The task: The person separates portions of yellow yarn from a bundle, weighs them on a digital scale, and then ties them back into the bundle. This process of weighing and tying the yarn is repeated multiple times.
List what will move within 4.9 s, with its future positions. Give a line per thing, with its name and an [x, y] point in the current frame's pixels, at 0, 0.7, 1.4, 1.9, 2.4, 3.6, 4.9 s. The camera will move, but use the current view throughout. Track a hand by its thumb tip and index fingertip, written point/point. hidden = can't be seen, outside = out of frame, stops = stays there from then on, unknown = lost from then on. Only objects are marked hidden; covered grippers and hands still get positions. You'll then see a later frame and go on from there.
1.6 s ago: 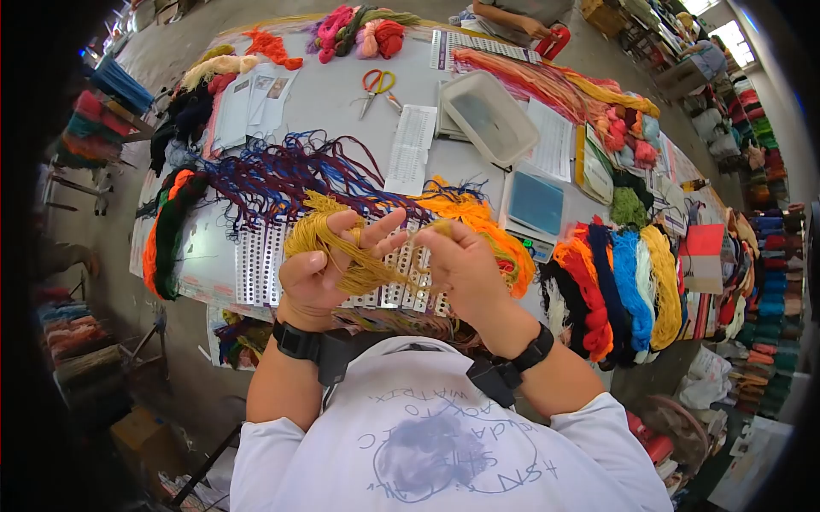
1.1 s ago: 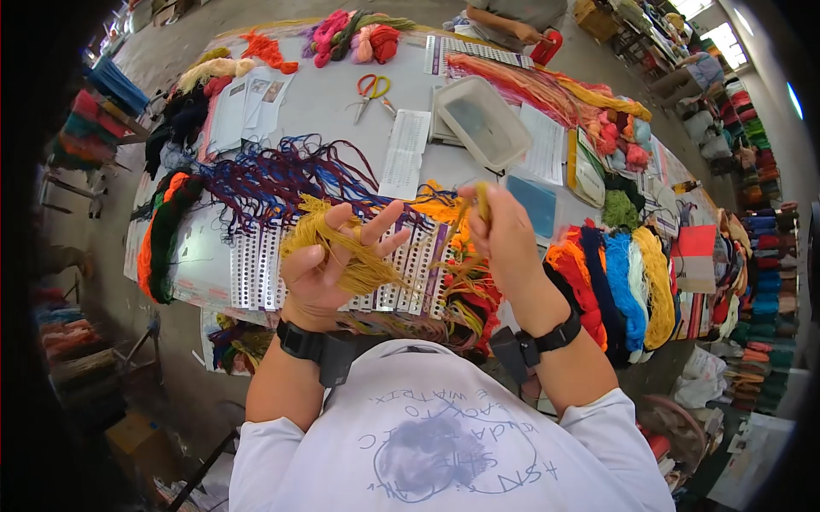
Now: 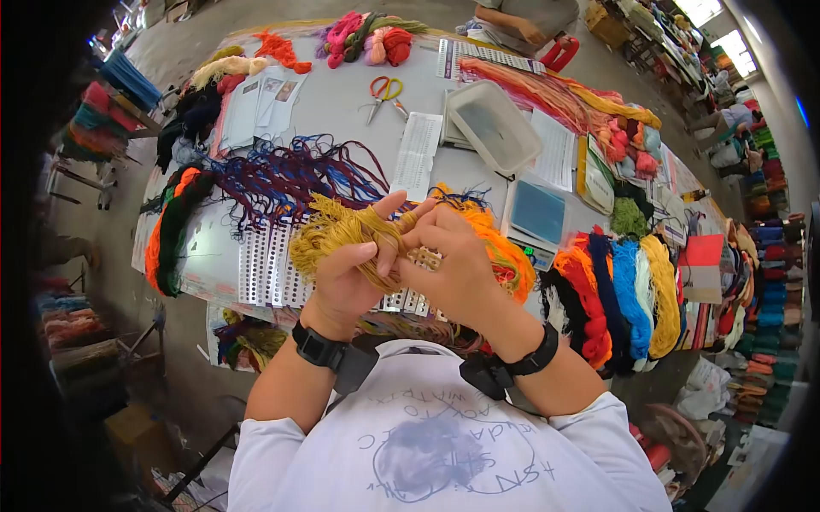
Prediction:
large mustard-yellow yarn bundle: [338, 237] [295, 242] [234, 221] [375, 241] [399, 236] [416, 232] [292, 260]
thin bunch of mustard-yellow yarn strands: [420, 220] [543, 253] [634, 324] [695, 223] [552, 212] [557, 218] [391, 256]
left hand: [371, 244]/[406, 191] [205, 215]/[217, 199] [134, 180]/[145, 151] [387, 235]/[394, 247] [384, 244]/[392, 251] [402, 222]/[431, 225] [277, 234]/[328, 219]
right hand: [402, 267]/[410, 249] [633, 241]/[629, 242] [705, 322]/[700, 317] [761, 209]/[754, 203] [569, 240]/[566, 244] [574, 249]/[571, 253] [397, 259]/[392, 256]

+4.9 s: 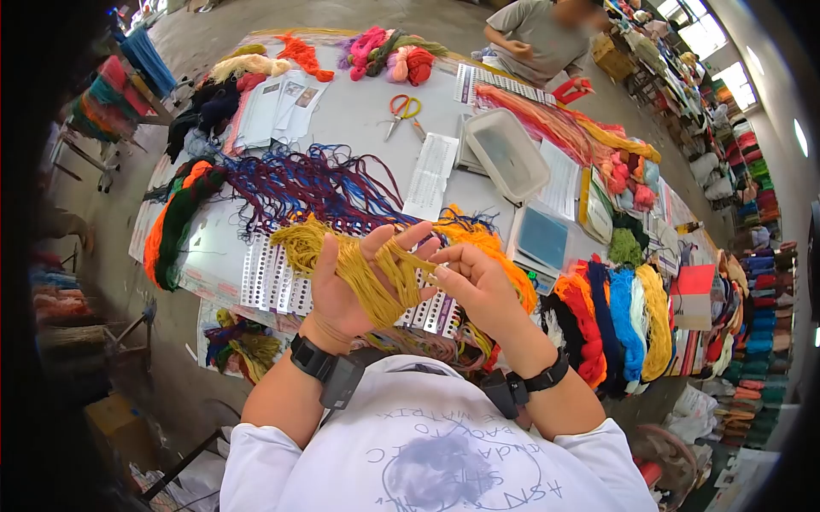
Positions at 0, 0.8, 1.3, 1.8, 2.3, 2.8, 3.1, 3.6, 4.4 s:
large mustard-yellow yarn bundle: [343, 260] [338, 259] [337, 265] [348, 258] [300, 252] [310, 215] [420, 244] [415, 245] [454, 249]
thin bunch of mustard-yellow yarn strands: [433, 266] [417, 265] [414, 273] [426, 270] [576, 314] [633, 328] [679, 260] [558, 234] [543, 240]
left hand: [327, 232]/[388, 222] [373, 244]/[429, 244] [374, 256]/[418, 247] [388, 269]/[417, 250] [176, 185]/[194, 165] [239, 162]/[275, 123] [407, 228]/[427, 239] [406, 254]/[412, 260] [441, 240]/[449, 251]
right hand: [440, 269]/[433, 266] [405, 292]/[408, 289] [403, 281]/[400, 272] [443, 271]/[438, 277] [665, 312]/[663, 314] [701, 314]/[698, 312] [744, 242]/[735, 237] [591, 254]/[588, 258] [554, 283]/[559, 282]

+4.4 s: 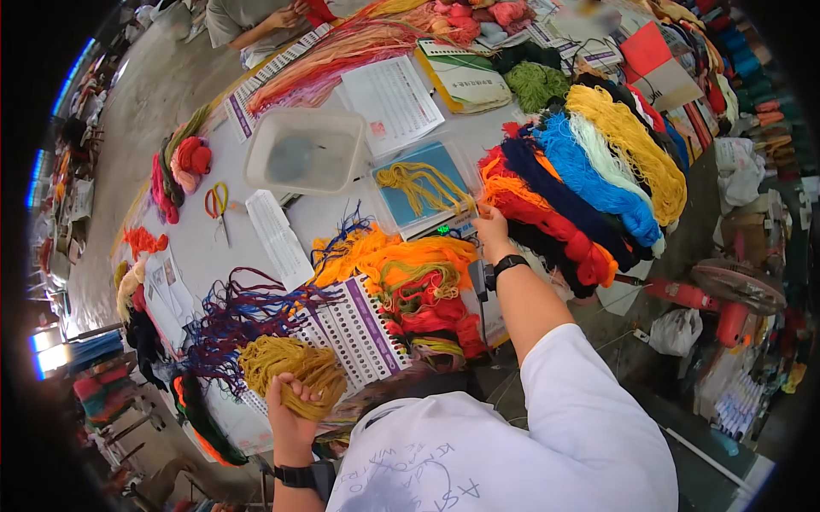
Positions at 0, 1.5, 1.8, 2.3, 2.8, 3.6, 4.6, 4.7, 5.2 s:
large mustard-yellow yarn bundle: [292, 367] [224, 450] [224, 452] [222, 465] [221, 468] [276, 394] [262, 391] [275, 388] [293, 384]
thin bunch of mustard-yellow yarn strands: [420, 184] [272, 407] [271, 408] [268, 425] [260, 425] [370, 52] [416, 181] stops
left hand: [274, 376]/[288, 378] [234, 444]/[242, 417] [232, 445]/[242, 420] [239, 467]/[233, 438] [244, 477]/[234, 440] [248, 433]/[245, 424] [226, 419]/[234, 416] [237, 408]/[244, 402] [246, 405]/[252, 379]
right hand: [471, 219]/[479, 206] [256, 443]/[260, 439] [259, 446]/[264, 440] [260, 462]/[265, 458] [258, 466]/[258, 463] unknown

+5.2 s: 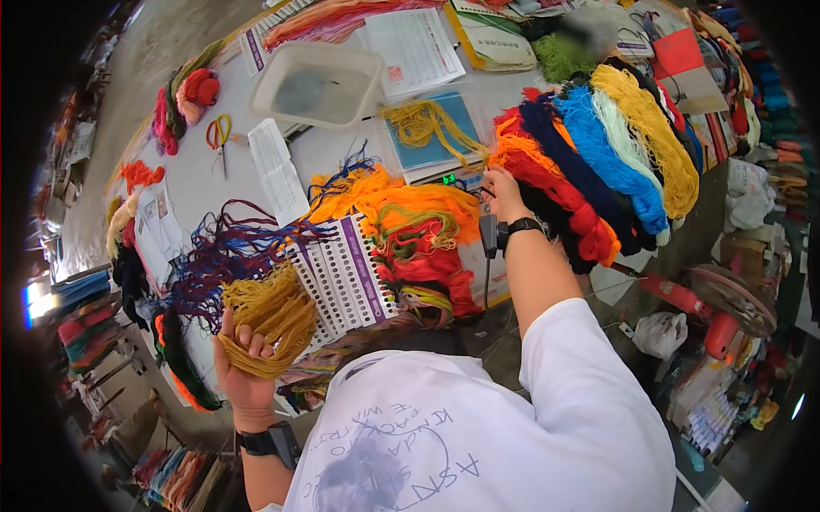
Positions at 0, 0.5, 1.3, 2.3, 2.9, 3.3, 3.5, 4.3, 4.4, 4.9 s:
large mustard-yellow yarn bundle: [272, 317] [256, 328] [182, 429] [188, 430] [191, 417] [190, 416] [187, 417] [208, 356] [200, 360] [230, 357]
thin bunch of mustard-yellow yarn strands: [429, 127] [431, 127] [209, 336] [236, 362] [243, 362] [242, 359] [244, 353] [559, 208] [590, 216] [602, 51]
left hand: [218, 337]/[229, 308] [224, 354]/[235, 333] [177, 421]/[172, 420] [173, 419]/[183, 391] [209, 428]/[196, 385] [209, 425]/[192, 379] [205, 428]/[192, 378] [129, 402]/[121, 389] [128, 399]/[121, 385] [201, 359]/[211, 363]
right hand: [487, 172]/[491, 165] [474, 167]/[474, 169] [158, 383]/[167, 386] [237, 422]/[230, 409] [221, 410]/[220, 404] [213, 412]/[213, 400] [227, 408]/[229, 400] [696, 168]/[689, 169] [705, 166]/[702, 169] unknown

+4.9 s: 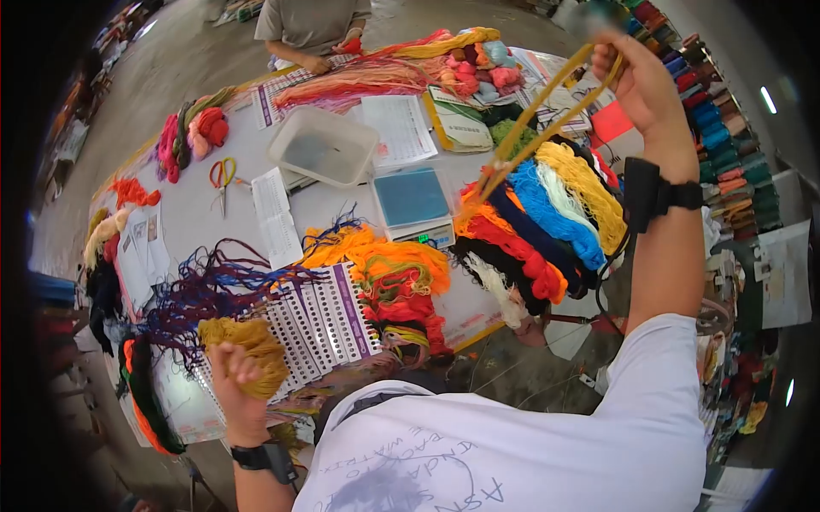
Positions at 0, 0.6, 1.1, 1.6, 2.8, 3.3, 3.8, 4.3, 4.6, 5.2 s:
large mustard-yellow yarn bundle: [246, 348] [266, 325] [292, 305] [270, 313] [195, 420] [203, 412] [210, 400] [186, 375] [190, 373] [237, 331]
thin bunch of mustard-yellow yarn strands: [538, 128] [412, 192] [415, 193] [416, 194] [260, 372] [264, 371] [339, 278] [506, 241] [571, 229] [540, 110]
left hand: [213, 348]/[226, 350] [270, 324]/[285, 327] [285, 307]/[296, 309] [259, 314]/[276, 311] [189, 394]/[229, 373] [236, 414]/[233, 385] [160, 422]/[163, 403] [103, 403]/[101, 384] [105, 397]/[104, 380] [209, 333]/[220, 335]
right hand: [614, 37]/[598, 40] [455, 247]/[453, 249] [458, 221]/[454, 225] [456, 221]/[455, 227] [255, 411]/[252, 402] [250, 400]/[251, 398] [387, 218]/[383, 227] [615, 184]/[611, 189] [671, 183]/[665, 186] [633, 26]/[617, 25]

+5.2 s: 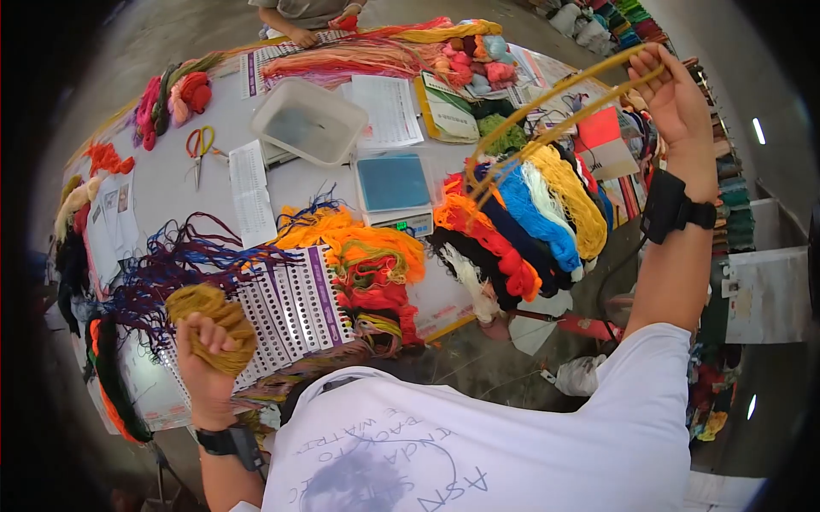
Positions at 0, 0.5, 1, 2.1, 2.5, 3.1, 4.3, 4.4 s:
large mustard-yellow yarn bundle: [211, 320] [228, 314] [265, 299] [217, 339] [178, 388] [179, 400] [173, 411] [170, 413]
thin bunch of mustard-yellow yarn strands: [551, 115] [398, 180] [397, 181] [321, 253] [227, 358] [232, 369] stops
left hand: [181, 322]/[194, 324] [227, 335]/[245, 353] [257, 303]/[277, 300] [272, 330]/[291, 315] [224, 388]/[214, 335] [232, 407]/[219, 349] [170, 396]/[173, 389] [166, 400]/[170, 395]
right hand: [659, 54]/[643, 50] [439, 200]/[436, 204] [443, 220]/[441, 220] [297, 321]/[300, 315] [247, 381]/[247, 379] [247, 395]/[252, 392] [205, 365]/[217, 373] [220, 375]/[233, 378]

